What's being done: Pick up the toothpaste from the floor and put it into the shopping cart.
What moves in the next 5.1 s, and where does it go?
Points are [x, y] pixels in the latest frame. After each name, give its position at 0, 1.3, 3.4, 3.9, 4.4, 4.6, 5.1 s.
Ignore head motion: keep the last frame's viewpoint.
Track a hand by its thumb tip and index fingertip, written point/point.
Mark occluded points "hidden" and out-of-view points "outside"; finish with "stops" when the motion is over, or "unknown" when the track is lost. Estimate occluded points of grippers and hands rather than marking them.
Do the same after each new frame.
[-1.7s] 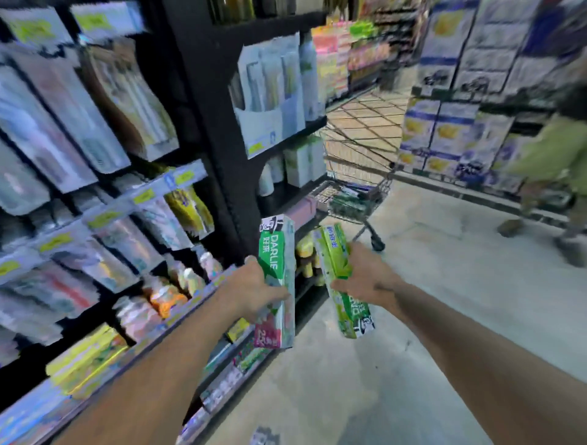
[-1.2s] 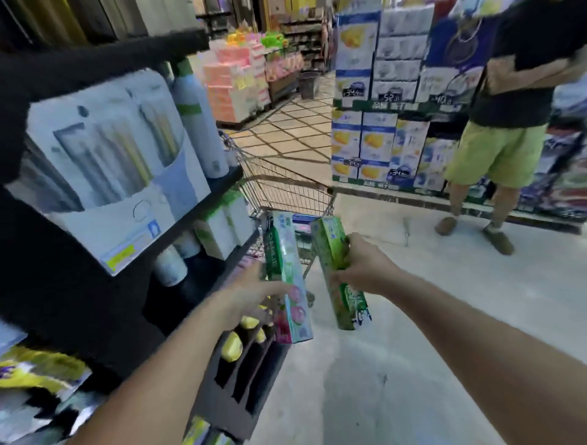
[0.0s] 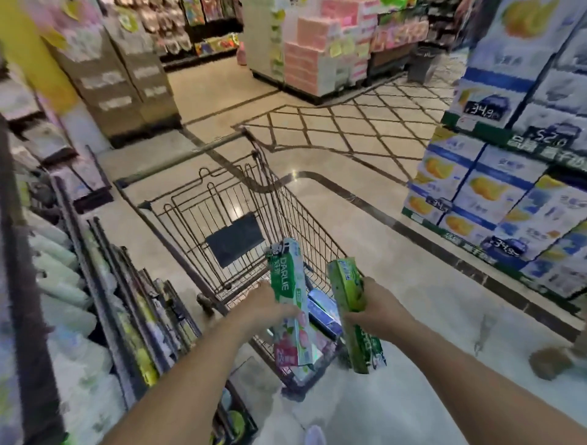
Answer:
green, white and pink Darlie toothpaste box: [291, 303] [286, 338] hidden hidden hidden hidden hidden
lime green Darlie toothpaste box: [355, 315] [306, 314] hidden hidden hidden hidden hidden
left hand: [303, 314]/[291, 299] [288, 342]/[261, 345] unknown
right hand: [343, 317]/[354, 296] [305, 312]/[308, 310] unknown

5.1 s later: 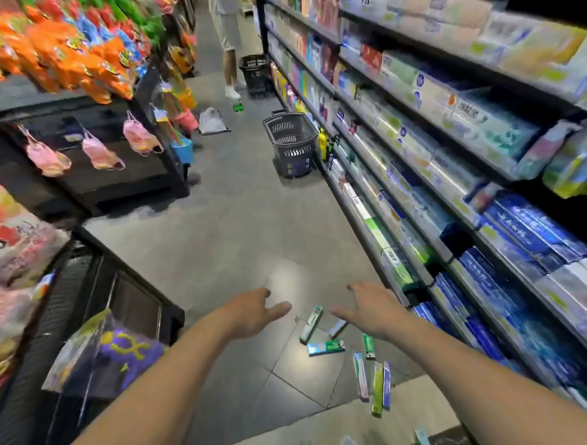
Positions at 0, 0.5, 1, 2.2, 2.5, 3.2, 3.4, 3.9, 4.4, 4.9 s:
pale green toothpaste box with red logo: [311, 325] [311, 325] [311, 325] [312, 270] [321, 224] [442, 265] outside hidden hidden hidden
blue and green Darlie toothpaste box: [326, 348] [326, 348] [326, 348] [342, 296] [349, 248] [486, 328] outside hidden hidden hidden
left hand: [290, 304]/[267, 292] [294, 254]/[283, 252] [313, 301]/[303, 297] [318, 268]/[313, 260] [329, 221]/[324, 213] [463, 273]/[459, 249] outside unknown
right hand: [330, 306]/[349, 283] [311, 266]/[331, 267] [327, 310]/[336, 315] [337, 292]/[352, 293] [343, 246]/[361, 242] [472, 318]/[530, 327] outside unknown

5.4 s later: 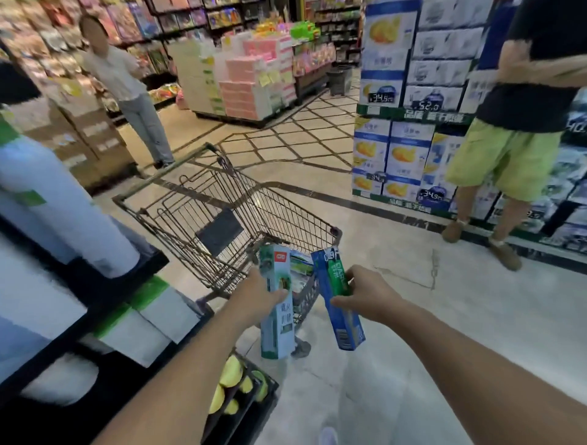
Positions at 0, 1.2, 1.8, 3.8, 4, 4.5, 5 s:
pale green toothpaste box with red logo: [277, 301] [287, 272] [286, 268] hidden hidden hidden hidden
blue and green Darlie toothpaste box: [338, 298] [302, 255] [302, 252] hidden hidden hidden hidden
left hand: [285, 290]/[267, 281] [286, 261]/[272, 275] [278, 257]/[265, 273] unknown
right hand: [329, 303]/[343, 285] [301, 251]/[303, 252] [301, 249]/[304, 249] unknown

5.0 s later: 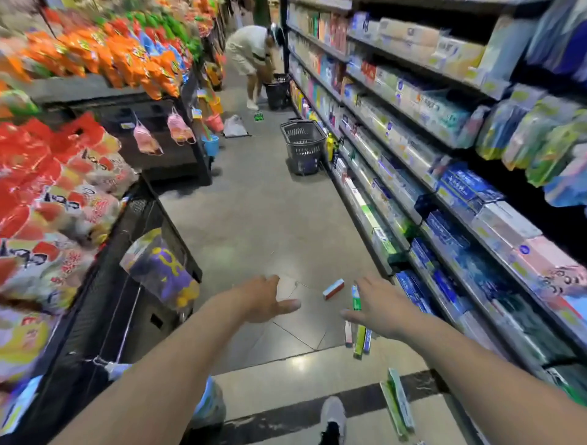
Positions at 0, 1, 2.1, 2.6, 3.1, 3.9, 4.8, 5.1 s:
red and light blue toothpaste box: [333, 289] [333, 289] [334, 289] [344, 275] [387, 192] [579, 415] hidden hidden
green, blue and purple Darlie toothpaste box: [349, 332] [349, 332] [347, 324] [357, 307] [401, 225] outside hidden hidden
left hand: [298, 303]/[273, 279] [339, 189]/[336, 185] [339, 290]/[337, 286] [347, 276]/[347, 270] [389, 196]/[392, 185] [583, 423]/outside unknown
right hand: [338, 312]/[354, 281] [352, 197]/[373, 199] [344, 319]/[352, 319] [356, 302]/[362, 303] [395, 212]/[406, 218] outside unknown

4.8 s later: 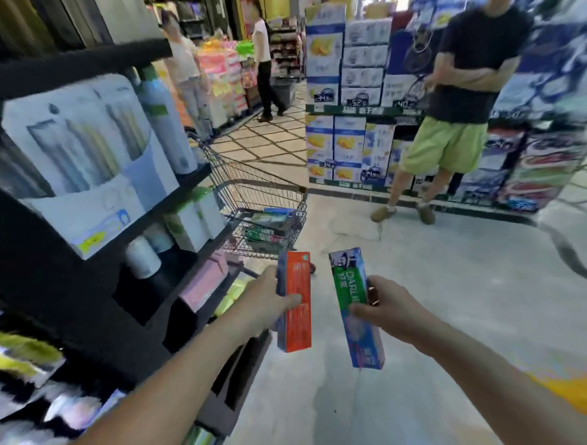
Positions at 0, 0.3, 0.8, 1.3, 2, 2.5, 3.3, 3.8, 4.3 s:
red and light blue toothpaste box: [294, 301] [310, 235] [297, 195] [271, 188] [269, 213] [268, 210] [286, 153] hidden hidden
green, blue and purple Darlie toothpaste box: [357, 308] [356, 236] [328, 195] [290, 183] [278, 214] [276, 209] [291, 143] hidden hidden
left hand: [301, 296]/[291, 275] [315, 226]/[305, 217] [300, 184]/[291, 183] [272, 179]/[264, 181] [269, 206]/[257, 214] [269, 205]/[263, 212] [259, 157]/[240, 179] [348, 262]/[336, 295] outside
right hand: [351, 306]/[354, 294] [360, 229]/[359, 222] [325, 188]/[326, 182] [285, 176]/[288, 173] [275, 210]/[276, 207] [276, 203]/[277, 204] [263, 142]/[242, 147] [321, 233]/[291, 239] [394, 433]/outside

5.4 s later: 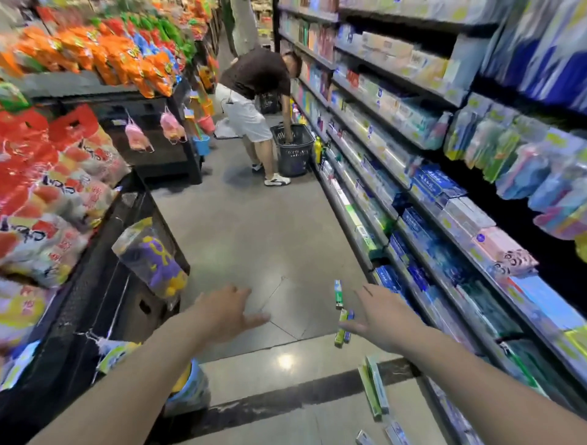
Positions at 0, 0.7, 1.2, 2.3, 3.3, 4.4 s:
green and light blue Darlie toothpaste box: [338, 294] [338, 294] [338, 294] [338, 293] [403, 180] outside
lime green Darlie toothpaste box: [341, 328] [341, 328] [341, 328] [340, 325] [409, 215] hidden
left hand: [269, 314]/[247, 290] [330, 183]/[319, 179] [370, 202]/[373, 201] [340, 293]/[344, 295] [406, 186]/[410, 176] outside
right hand: [336, 322]/[353, 291] [353, 199]/[368, 197] [375, 218]/[391, 226] [341, 322]/[348, 322] [404, 204]/[417, 214] unknown

